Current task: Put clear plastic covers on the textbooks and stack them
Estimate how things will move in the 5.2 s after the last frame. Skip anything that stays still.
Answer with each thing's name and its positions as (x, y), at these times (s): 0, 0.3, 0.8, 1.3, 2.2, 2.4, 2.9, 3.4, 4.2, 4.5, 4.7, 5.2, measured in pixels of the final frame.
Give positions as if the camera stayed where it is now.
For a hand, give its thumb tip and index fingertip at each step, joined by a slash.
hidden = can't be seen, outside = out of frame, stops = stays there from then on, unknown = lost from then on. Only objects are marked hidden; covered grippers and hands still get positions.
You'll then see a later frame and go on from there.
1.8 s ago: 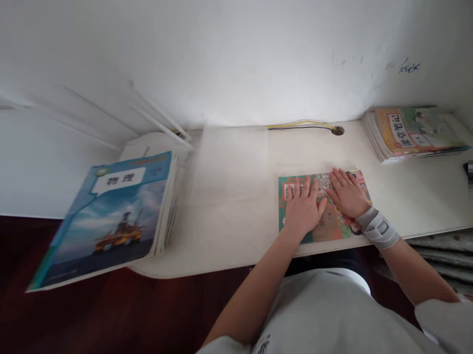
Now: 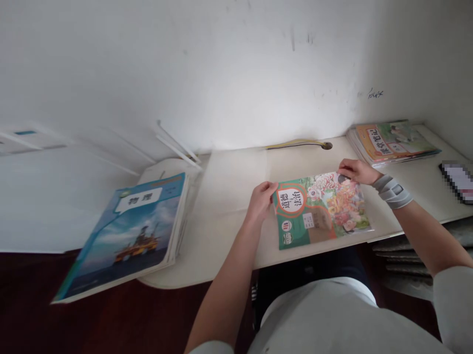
green illustrated ethics textbook: (320, 209) (322, 209) (318, 206) (317, 192) (336, 236) (351, 237) hidden hidden (391, 139) stops
clear plastic book cover: (234, 181) (234, 181) (234, 181) (234, 181) (234, 181) (234, 181) (234, 181) (234, 181) (232, 180) (233, 183) (275, 190) (299, 192)
left hand: (280, 183)/(277, 192) (284, 187)/(278, 192) (324, 192)/(320, 181) (315, 192)/(310, 181) (307, 213)/(299, 199) (310, 219)/(301, 200) (303, 224)/(298, 203) (301, 223)/(296, 204) (262, 199)/(250, 189) (258, 199)/(257, 195) (275, 194)/(283, 194) (239, 223)/(253, 213)
right hand: (337, 171)/(340, 175) (338, 175)/(347, 181) (332, 179)/(333, 179) (333, 183)/(330, 182) (384, 249)/(377, 253) (394, 250)/(384, 240) unknown

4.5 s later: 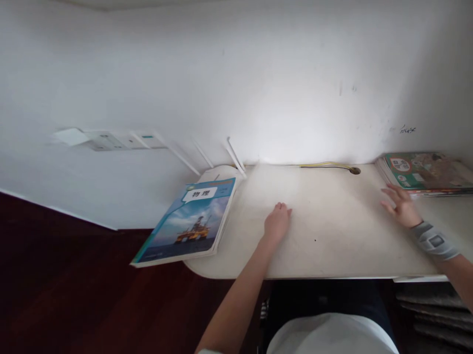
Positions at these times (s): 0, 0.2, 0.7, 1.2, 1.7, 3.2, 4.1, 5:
blue physics textbook: (191, 220) (191, 220) (191, 220) (191, 220) (191, 220) (299, 212) (300, 213) (315, 213)
clear plastic book cover: (272, 192) (309, 202) (330, 208) (315, 215) (311, 217) (314, 212) stops
left hand: (289, 209)/(288, 206) (309, 206)/(314, 208) (274, 227)/(285, 221) (258, 230)/(252, 217) (215, 233)/(210, 227) (275, 224)/(272, 217) (279, 224)/(272, 220) (339, 235)/(345, 225)
right hand: (382, 201)/(380, 191) (357, 228)/(350, 218) (346, 242)/(347, 218) (352, 243)/(354, 225) (358, 235)/(361, 222) (357, 234)/(359, 221) (357, 234)/(359, 221) (366, 230)/(363, 217)

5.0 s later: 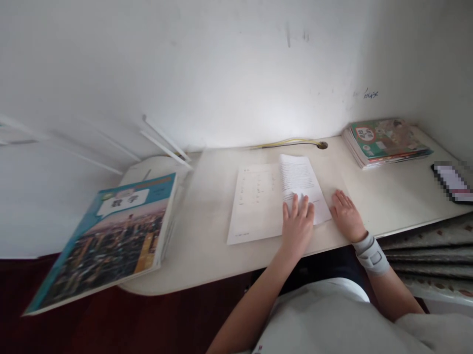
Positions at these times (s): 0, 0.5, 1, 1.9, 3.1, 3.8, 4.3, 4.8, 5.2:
blue physics textbook: (279, 200) (283, 200) (286, 198) (288, 199) (290, 198) (290, 200) (299, 193) (338, 190) (331, 194)
left hand: (308, 218)/(314, 206) (317, 216)/(321, 206) (321, 217)/(325, 208) (319, 222)/(328, 209) (249, 208)/(240, 196) (235, 203)/(234, 201) (274, 178)/(268, 179) (286, 186)/(283, 182) (304, 212)/(298, 198)
right hand: (334, 207)/(332, 195) (340, 204)/(338, 187) (341, 203)/(344, 184) (337, 204)/(339, 189) (306, 217)/(302, 203) (291, 202)/(292, 187) (299, 196)/(298, 182) (354, 165)/(336, 172) (345, 189)/(341, 178)

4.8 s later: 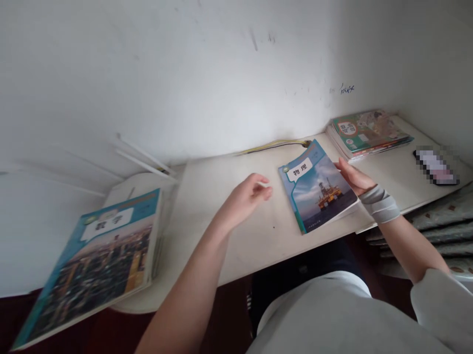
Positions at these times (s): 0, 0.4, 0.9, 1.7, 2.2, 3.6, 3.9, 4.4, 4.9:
blue physics textbook: (318, 187) (316, 191) (323, 187) (323, 188) (323, 187) (307, 192) stops
left hand: (269, 189)/(266, 186) (294, 212)/(287, 199) (298, 215)/(291, 199) (304, 220)/(298, 203) (309, 227)/(298, 201) (271, 228)/(260, 213) (266, 230)/(259, 212) stops
right hand: (334, 160)/(318, 170) (331, 184)/(327, 174) (339, 182)/(336, 172) (344, 181)/(340, 174) (347, 187)/(344, 181) (291, 222)/(285, 207) (278, 230)/(275, 215) (274, 234)/(273, 215) (273, 239)/(271, 223)

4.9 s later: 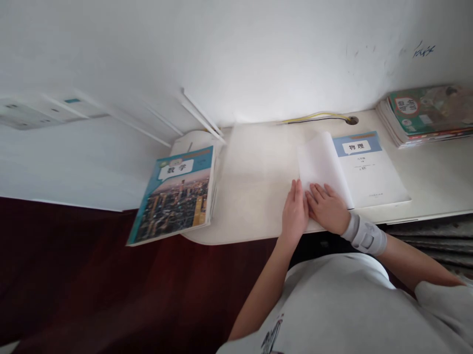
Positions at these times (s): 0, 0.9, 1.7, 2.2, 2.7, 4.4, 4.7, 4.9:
blue physics textbook: (347, 173) (345, 174) (339, 175) (340, 175) (338, 175) (344, 167) (362, 170) (358, 175)
clear plastic book cover: (329, 177) (327, 176) (324, 177) (325, 175) (326, 176) (333, 162) (365, 169) (361, 175)
left hand: (304, 199)/(299, 180) (327, 209)/(333, 202) (317, 211)/(324, 203) (327, 210)/(332, 199) (295, 194)/(284, 181) unknown
right hand: (308, 209)/(306, 193) (317, 150)/(317, 138) (318, 154)/(315, 140) (315, 158)/(313, 141) (311, 155)/(313, 138) (328, 133)/(322, 129) (409, 146)/(381, 139) (409, 169)/(402, 158)

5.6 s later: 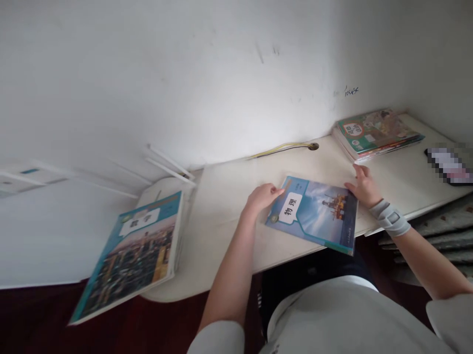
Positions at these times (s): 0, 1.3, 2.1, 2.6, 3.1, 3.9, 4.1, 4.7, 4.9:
blue physics textbook: (313, 212) (309, 207) (305, 212) (303, 209) (309, 211) stops
clear plastic book cover: (313, 210) (309, 205) (305, 210) (302, 207) (309, 210) (309, 210) (308, 210) (309, 208) (308, 206)
left hand: (284, 192)/(276, 198) (291, 198)/(283, 181) (286, 211)/(280, 198) (310, 220)/(302, 201) (275, 200)/(272, 195) (270, 195)/(268, 197) (270, 195)/(268, 197) (269, 195)/(263, 189) (269, 194)/(259, 186)
right hand: (348, 185)/(351, 169) (332, 171)/(330, 170) (330, 202)/(328, 189) (303, 205)/(300, 190) (326, 183)/(326, 176) (330, 178)/(330, 176) (332, 178)/(330, 173) (330, 172)/(332, 162) (330, 169)/(331, 159)

